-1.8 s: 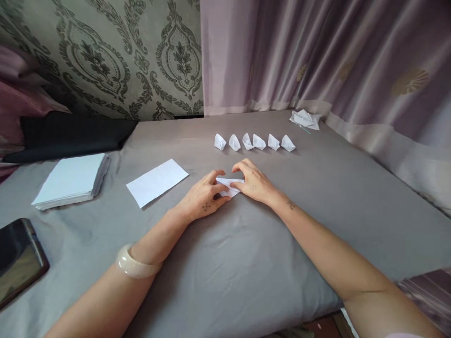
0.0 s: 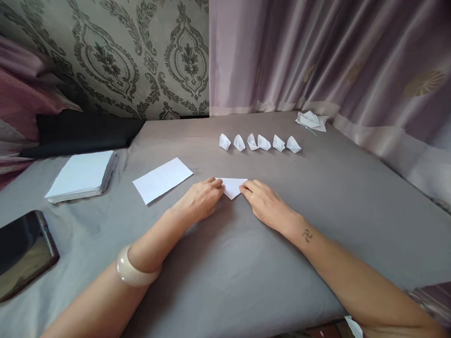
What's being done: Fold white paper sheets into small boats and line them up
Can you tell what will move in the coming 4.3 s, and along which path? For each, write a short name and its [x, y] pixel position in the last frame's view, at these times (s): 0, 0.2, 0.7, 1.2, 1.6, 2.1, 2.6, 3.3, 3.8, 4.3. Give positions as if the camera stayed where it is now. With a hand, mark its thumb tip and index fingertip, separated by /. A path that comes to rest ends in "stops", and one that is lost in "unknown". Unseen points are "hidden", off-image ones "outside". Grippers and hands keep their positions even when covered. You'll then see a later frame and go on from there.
folded white paper: [232, 187] [231, 186] [233, 186] [233, 189] [232, 193] [236, 174] [231, 183] stops
left hand: [215, 194]/[221, 194] [217, 202]/[223, 199] [228, 187]/[218, 199] [227, 186]/[222, 183] [229, 185]/[226, 189] [227, 177]/[228, 176] [224, 189]/[224, 191] [219, 185]/[211, 194] [217, 186]/[210, 193] [218, 186]/[225, 180]
right hand: [255, 195]/[241, 196] [237, 202]/[234, 191] [235, 188]/[242, 196] [238, 186]/[240, 181] [237, 186]/[232, 184] [244, 174]/[239, 177] [241, 190]/[237, 192] [243, 182]/[245, 191] [242, 183]/[246, 191] [242, 183]/[238, 183]

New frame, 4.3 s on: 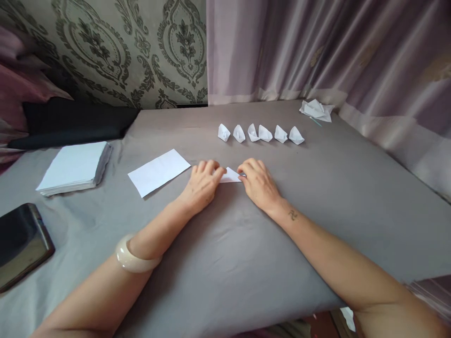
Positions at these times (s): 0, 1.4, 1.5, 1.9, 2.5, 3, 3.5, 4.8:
folded white paper: [230, 177] [232, 173] [232, 174] [240, 187] [240, 184] [243, 184] [243, 187] [248, 199]
left hand: [217, 179]/[224, 173] [225, 177]/[224, 178] [223, 171]/[223, 175] [245, 181]/[243, 184] [240, 176]/[235, 173] [241, 176]/[235, 177] [243, 177]/[238, 179] [245, 174]/[243, 174]
right hand: [242, 176]/[238, 176] [242, 180]/[238, 173] [244, 172]/[241, 171] [250, 173]/[247, 178] [247, 177]/[245, 182] [250, 176]/[239, 168] [247, 179]/[239, 184] [249, 177]/[242, 182]

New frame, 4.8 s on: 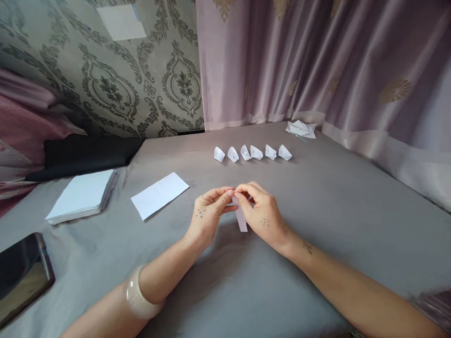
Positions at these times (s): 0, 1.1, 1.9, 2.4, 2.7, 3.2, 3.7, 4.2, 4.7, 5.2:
folded white paper: [240, 214] [240, 209] [236, 214] [234, 217] [232, 216] [239, 220] [247, 202] [236, 194] [238, 193] [243, 203]
left hand: [235, 191]/[235, 192] [237, 193]/[236, 194] [233, 193]/[232, 197] [231, 191]/[232, 198] [231, 190]/[229, 197] [234, 194]/[233, 201] [242, 206]/[246, 203] [236, 192]/[236, 194] [241, 196]/[245, 195] [245, 202]/[248, 200]
right hand: [240, 194]/[235, 198] [241, 189]/[237, 193] [235, 195]/[232, 197] [239, 203]/[231, 199] [240, 195]/[232, 194] [233, 200]/[233, 205] [235, 201]/[240, 205] [247, 188]/[242, 188] [243, 191]/[236, 188] [241, 191]/[240, 195]

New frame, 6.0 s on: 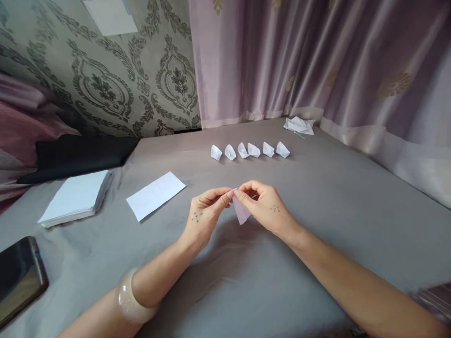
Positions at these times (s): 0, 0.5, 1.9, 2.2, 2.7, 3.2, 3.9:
folded white paper: [241, 208] [241, 212] [236, 205] [237, 203] [239, 203] [232, 203] [224, 195]
left hand: [234, 194]/[235, 192] [231, 190]/[233, 196] [232, 191]/[235, 193] [234, 195]/[237, 197] [236, 197]/[239, 199] [234, 198]/[232, 198] [221, 195]/[218, 198]
right hand: [234, 192]/[237, 197] [235, 193]/[231, 194] [237, 187]/[235, 191] [239, 185]/[236, 189] [239, 184]/[238, 190] [234, 189]/[231, 188] [228, 201]/[226, 188]

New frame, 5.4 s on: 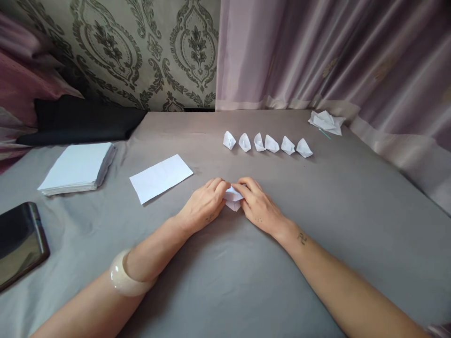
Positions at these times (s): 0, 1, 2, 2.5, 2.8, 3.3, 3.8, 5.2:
left hand: [223, 195]/[230, 192] [221, 205]/[226, 209] [219, 206]/[229, 206] [233, 206]/[229, 206] [225, 201]/[226, 203] [224, 193]/[223, 199] [224, 193]/[220, 199] [227, 201]/[230, 201]
right hand: [246, 197]/[229, 189] [255, 206]/[238, 204] [234, 200]/[231, 189] [241, 202]/[231, 204] [243, 205]/[234, 204] [241, 191]/[239, 199] [240, 190]/[244, 199] [250, 197]/[246, 201]

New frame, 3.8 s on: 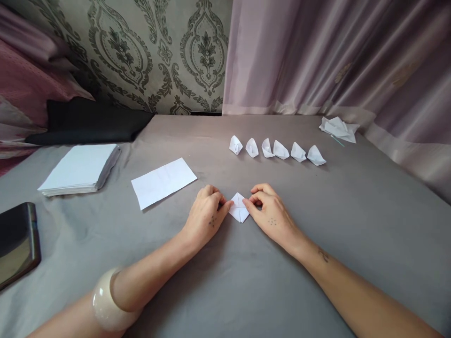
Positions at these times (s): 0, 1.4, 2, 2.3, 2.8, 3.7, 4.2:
left hand: [229, 202]/[225, 208] [233, 211]/[236, 210] [230, 206]/[230, 210] [230, 205]/[230, 210] [230, 211]/[231, 214] [229, 203]/[228, 209] [229, 204]/[225, 209]
right hand: [246, 199]/[250, 209] [257, 207]/[253, 212] [253, 208]/[251, 212] [254, 210]/[252, 214] [259, 218]/[253, 223] [254, 207]/[254, 214] [251, 205]/[256, 214]

